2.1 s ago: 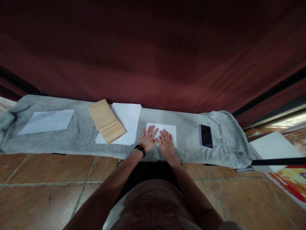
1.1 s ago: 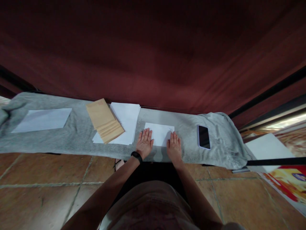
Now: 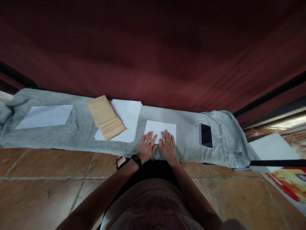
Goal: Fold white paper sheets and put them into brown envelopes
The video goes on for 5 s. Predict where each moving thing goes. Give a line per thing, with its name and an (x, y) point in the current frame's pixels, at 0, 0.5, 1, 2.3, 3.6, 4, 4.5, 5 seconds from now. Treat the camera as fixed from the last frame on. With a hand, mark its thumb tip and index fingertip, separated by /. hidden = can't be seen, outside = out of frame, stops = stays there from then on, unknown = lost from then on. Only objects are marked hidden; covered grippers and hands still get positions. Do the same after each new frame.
left hand: (156, 146)/(157, 136) (161, 135)/(163, 128) (158, 131)/(157, 123) (149, 134)/(145, 126) (146, 136)/(144, 134) (151, 135)/(149, 135) (152, 140)/(150, 138) (157, 145)/(158, 146)
right hand: (160, 141)/(162, 133) (162, 141)/(162, 133) (161, 140)/(163, 132) (172, 135)/(177, 129) (171, 137)/(169, 137) (170, 139)/(169, 139) (174, 131)/(173, 131) (174, 126)/(172, 121)

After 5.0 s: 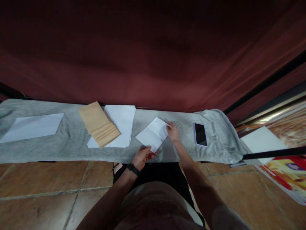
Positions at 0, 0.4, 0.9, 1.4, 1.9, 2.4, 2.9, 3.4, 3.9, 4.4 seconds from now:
left hand: (153, 148)/(153, 148) (155, 150)/(156, 150) (157, 152)/(158, 149) (155, 140)/(155, 134) (142, 133)/(143, 129) (143, 138)/(141, 128) (152, 139)/(153, 130) (152, 138)/(151, 130) (152, 138)/(150, 130) (156, 136)/(156, 128)
right hand: (168, 127)/(167, 123) (165, 151)/(159, 141) (165, 153)/(157, 145) (164, 155)/(158, 145) (167, 137)/(165, 137) (171, 143)/(172, 137) (154, 136)/(154, 130) (160, 135)/(163, 128) (157, 137)/(159, 130) (159, 137)/(160, 129)

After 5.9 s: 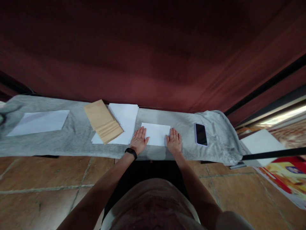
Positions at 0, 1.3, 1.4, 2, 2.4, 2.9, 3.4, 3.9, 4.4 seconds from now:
left hand: (148, 138)/(145, 129) (143, 142)/(137, 130) (143, 146)/(142, 134) (145, 146)/(149, 144) (146, 140)/(147, 138) (147, 138)/(144, 130) (147, 138)/(146, 133) (147, 138)/(147, 134) (148, 138)/(149, 132)
right hand: (167, 136)/(171, 130) (165, 137)/(161, 136) (162, 146)/(158, 145) (169, 148)/(163, 145) (167, 140)/(166, 142) (167, 140)/(168, 134) (167, 140)/(168, 136) (151, 139)/(151, 132) (159, 138)/(162, 130)

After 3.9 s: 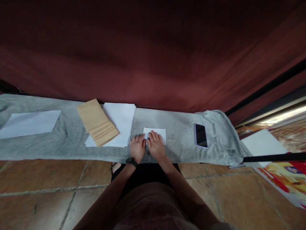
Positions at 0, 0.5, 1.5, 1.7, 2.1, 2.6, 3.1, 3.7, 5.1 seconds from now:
left hand: (144, 140)/(145, 135) (146, 140)/(147, 134) (155, 140)/(148, 130) (154, 140)/(148, 130) (160, 142)/(163, 135) (165, 137)/(166, 130) (162, 145)/(163, 137) (155, 153)/(156, 144) (158, 141)/(156, 131)
right hand: (148, 141)/(149, 134) (157, 140)/(160, 131) (163, 140)/(165, 132) (159, 146)/(160, 137) (159, 151)/(159, 142) (159, 150)/(160, 143) (161, 149)/(161, 142) (154, 143)/(153, 136) (161, 141)/(163, 132)

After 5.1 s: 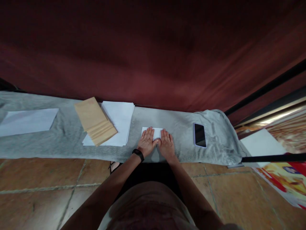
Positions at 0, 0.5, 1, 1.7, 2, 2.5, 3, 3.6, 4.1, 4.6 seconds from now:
left hand: (157, 140)/(154, 130) (153, 140)/(150, 130) (153, 140)/(151, 130) (155, 141)/(151, 130) (154, 140)/(150, 130) (162, 141)/(163, 134) (163, 139)/(165, 131) (161, 145)/(165, 139) (160, 152)/(163, 143) (158, 155)/(159, 146)
right hand: (159, 140)/(162, 131) (158, 139)/(159, 131) (155, 138)/(156, 130) (162, 140)/(164, 131) (160, 148)/(162, 139) (161, 149)/(161, 140) (164, 151)/(161, 143) (165, 151)/(161, 145) (165, 150)/(161, 145) (154, 142)/(153, 134)

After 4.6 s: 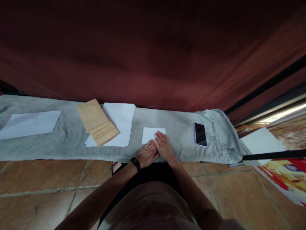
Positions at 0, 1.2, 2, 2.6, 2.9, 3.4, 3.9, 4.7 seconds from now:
folded white paper sheet: (154, 135) (154, 136) (155, 136) (154, 138) (155, 137) (158, 129) (154, 134) (154, 135)
left hand: (159, 154)/(161, 146) (152, 139)/(149, 129) (152, 139)/(146, 130) (146, 138)/(147, 133) unknown
right hand: (156, 141)/(155, 134) (157, 138)/(161, 130) (164, 142)/(165, 134) (156, 146)/(159, 138) (150, 147)/(155, 137) (163, 132)/(157, 130) (164, 139)/(164, 133) (165, 140)/(164, 137)

